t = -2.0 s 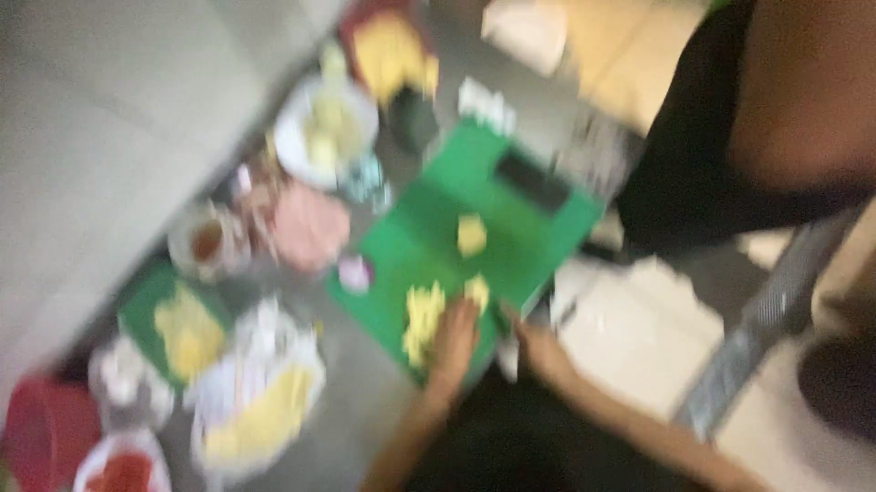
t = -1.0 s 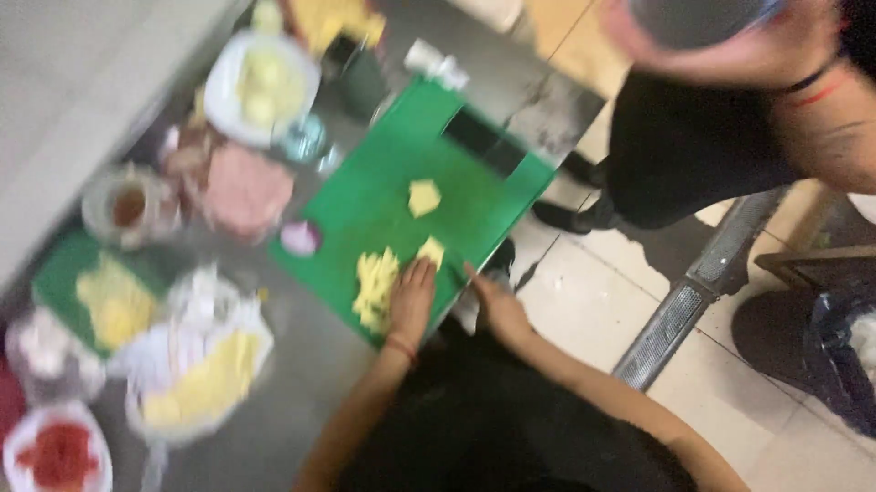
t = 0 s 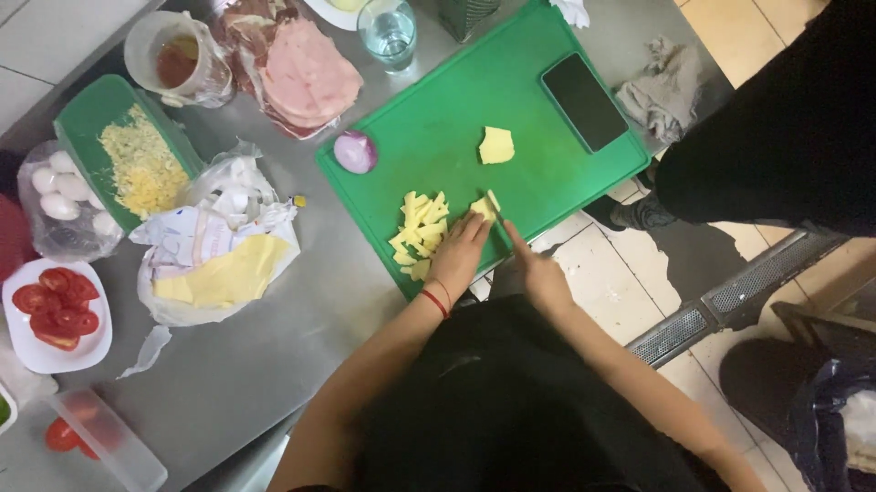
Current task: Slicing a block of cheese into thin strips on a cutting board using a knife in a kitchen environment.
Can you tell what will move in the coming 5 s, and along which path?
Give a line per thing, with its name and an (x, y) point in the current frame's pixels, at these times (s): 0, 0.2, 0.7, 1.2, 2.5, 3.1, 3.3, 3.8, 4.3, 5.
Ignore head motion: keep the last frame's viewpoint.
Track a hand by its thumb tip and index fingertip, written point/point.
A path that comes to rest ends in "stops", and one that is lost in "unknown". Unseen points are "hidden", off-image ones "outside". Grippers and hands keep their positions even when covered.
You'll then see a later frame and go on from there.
small kitchen knife: (505, 223) (500, 228) (502, 216) (493, 226) (502, 227) (487, 234) (490, 226) (482, 224) (479, 239) (521, 211)
small piece of cheese: (483, 209) (481, 211) (477, 212) (477, 210) (472, 221) (474, 220) (473, 215) (461, 207) (453, 205) hidden
left hand: (474, 243)/(488, 223) (473, 243)/(488, 221) (473, 245)/(488, 222) (472, 243)/(486, 222) (463, 246)/(477, 227) (459, 243)/(475, 222) (460, 240)/(476, 220) (475, 216)/(451, 202) (453, 203)/(455, 197) (501, 219)/(503, 197)
right hand: (524, 260)/(507, 222) (527, 270)/(504, 231) (520, 255)/(506, 217) (521, 267)/(497, 231) (519, 260)/(500, 228) (522, 269)/(492, 236) (516, 261)/(494, 228) (491, 254)/(481, 227) (498, 251)/(483, 229) (521, 235)/(517, 223)

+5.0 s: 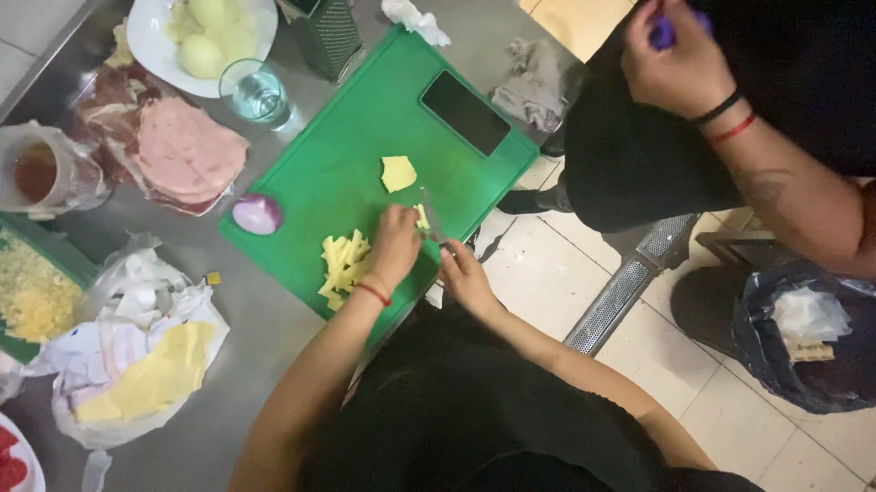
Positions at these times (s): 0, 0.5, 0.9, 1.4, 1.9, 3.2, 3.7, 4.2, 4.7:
small kitchen knife: (435, 228) (472, 218) (466, 223) (470, 220) (464, 222) (426, 230) (422, 228) stops
angular piece of cheese: (398, 174) (398, 174) (398, 174) (397, 169) (413, 215) (404, 218) stops
left hand: (421, 239)/(417, 218) (423, 241)/(432, 223) (395, 245)/(381, 212) (397, 180)/(398, 164) (406, 242)/(417, 227) (402, 249)/(415, 227) (398, 254)/(409, 233) (394, 259)/(405, 235) (390, 259)/(402, 238)
right hand: (441, 251)/(436, 240) (473, 239)/(464, 231) (466, 241)/(472, 235) (473, 239)/(476, 234) (467, 253)/(469, 225) (451, 253)/(433, 229) (449, 258)/(429, 233) (441, 251)/(424, 226) (440, 240)/(425, 222)

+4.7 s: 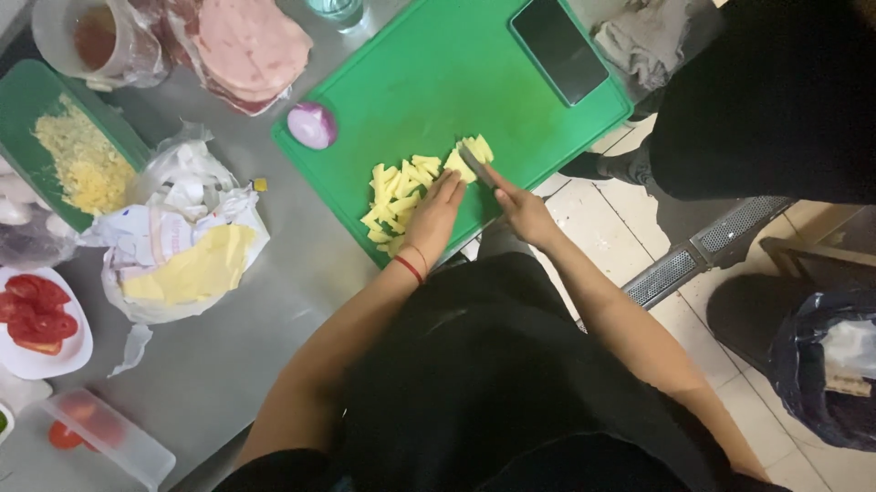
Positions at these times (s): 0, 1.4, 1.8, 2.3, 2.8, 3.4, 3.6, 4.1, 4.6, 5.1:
small kitchen knife: (480, 172) (489, 155) (474, 186) (464, 184) (417, 195) (428, 217) (435, 206) (486, 99) (425, 131) (423, 169)
angular piece of cheese: (458, 165) (454, 163) (461, 165) (446, 163) (422, 177) (384, 199) (393, 189) hidden hidden hidden
small bunch of cheese strips: (480, 149) (480, 149) (480, 149) (480, 149) (480, 149) (480, 149) (480, 149) (505, 126) (431, 160) hidden
left hand: (441, 203)/(458, 182) (445, 198)/(462, 177) (447, 194)/(461, 176) (438, 176)/(448, 167) unknown
right hand: (501, 193)/(488, 170) (502, 197)/(490, 161) (491, 231)/(476, 187) (477, 199)/(465, 178) (454, 194)/(449, 190) (438, 208)/(473, 218) (436, 187)/(479, 201) (493, 145)/(505, 119) (446, 171)/(448, 150) (451, 177)/(462, 179)

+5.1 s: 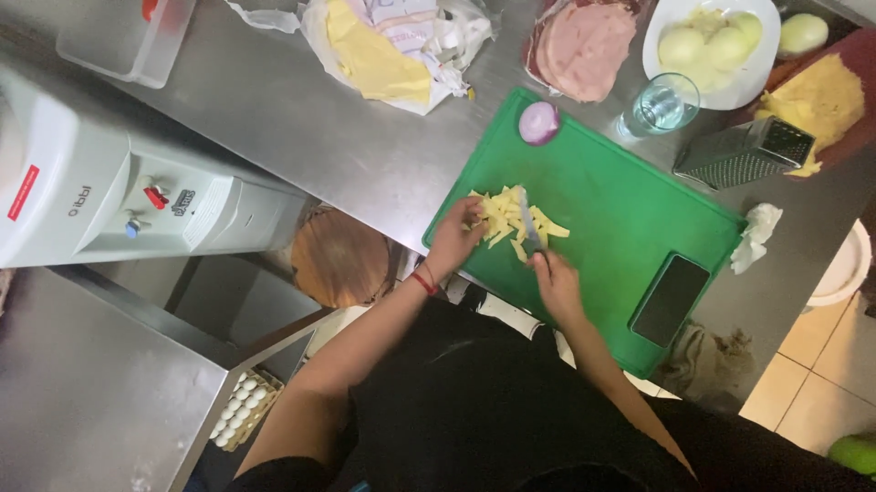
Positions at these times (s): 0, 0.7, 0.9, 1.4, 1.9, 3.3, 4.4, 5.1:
small kitchen knife: (530, 231) (540, 243) (476, 207) (355, 61) (379, 84) (359, 100) (420, 189) (571, 338)
slab of cheese: hidden hidden hidden hidden hidden hidden outside (574, 277)
left hand: (487, 226)/(480, 203) (398, 164)/(403, 158) (355, 112)/(361, 107) (347, 83)/(338, 50) (343, 93)/(344, 77) (349, 80)/(340, 66) outside (564, 279)/(564, 256)
right hand: (535, 257)/(533, 266) (543, 271)/(545, 263) (482, 234)/(483, 222) (368, 92)/(376, 91) (389, 115)/(398, 109) (353, 124)/(367, 111) (400, 212)/(422, 216) (560, 336)/(564, 333)

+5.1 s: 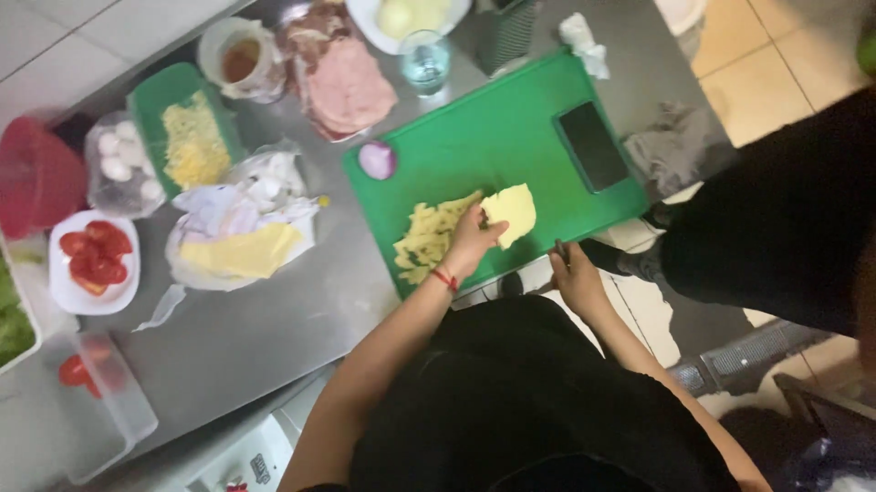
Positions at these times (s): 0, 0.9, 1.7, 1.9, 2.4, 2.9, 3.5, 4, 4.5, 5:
small kitchen knife: (560, 249) (540, 216) (539, 214) (542, 212) (522, 212) (535, 207) (550, 216) (518, 224) (518, 219) (547, 229)
slab of cheese: (509, 215) (512, 206) (513, 205) (514, 204) (522, 201) (522, 201) (513, 205) (515, 204) (511, 208) (520, 204)
long thin cheese strip: hidden hidden hidden (532, 193) (504, 185) (426, 197) (408, 201) stops
left hand: (509, 221)/(494, 207) (513, 244)/(521, 211) (518, 242)/(523, 210) (523, 243)/(523, 211) (500, 195)/(503, 182) (433, 207)/(428, 198) (514, 235)/(487, 218) (515, 235)/(497, 212) (505, 233)/(492, 216) (464, 180)/(464, 150)
right hand: (551, 257)/(554, 251) (552, 252)/(544, 220) (549, 235)/(553, 240) (550, 237)/(555, 242) (535, 236)/(531, 259) (549, 230)/(540, 237) (556, 237)/(561, 241) (530, 249)/(539, 252) (530, 237)/(536, 255) (550, 232)/(550, 234)

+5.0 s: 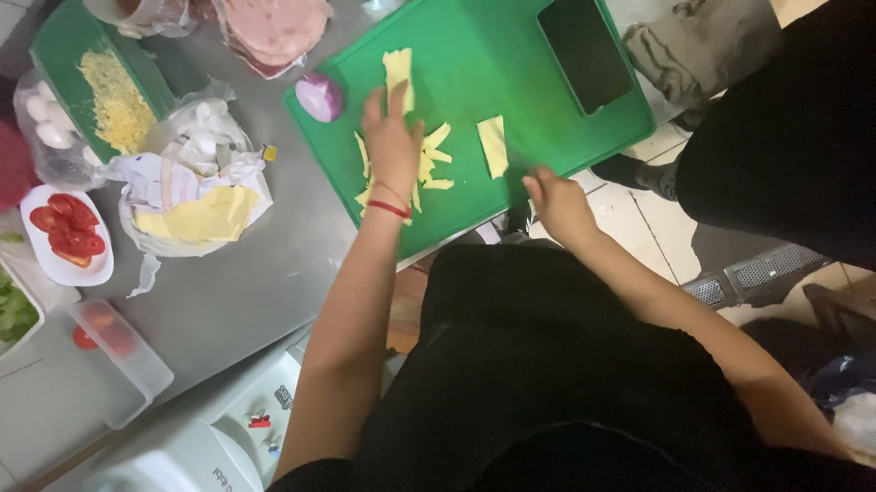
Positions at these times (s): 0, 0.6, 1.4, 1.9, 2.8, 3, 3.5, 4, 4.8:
small kitchen knife: (526, 175) (553, 153) (527, 157) (509, 161) (513, 150) (502, 164) (508, 150) (494, 170) (488, 172)
slab of cheese: (493, 146) (499, 144) (494, 156) (492, 153) (485, 157) (483, 157) (480, 161) (477, 161) (470, 167)
left hand: (420, 123)/(414, 85) (503, 163)/(495, 136) (493, 174)/(501, 159) (491, 177)/(502, 157) (482, 180)/(495, 159) (479, 184)/(492, 161) (481, 185)/(489, 164) (481, 188)/(488, 168) (469, 196)/(479, 174)
right hand: (527, 179)/(531, 179) (559, 191)/(559, 158) (545, 196)/(529, 158) (540, 204)/(518, 165) (527, 191)/(511, 155) (530, 205)/(510, 168) (525, 192)/(507, 152) (520, 206)/(497, 169) (515, 209)/(494, 175)

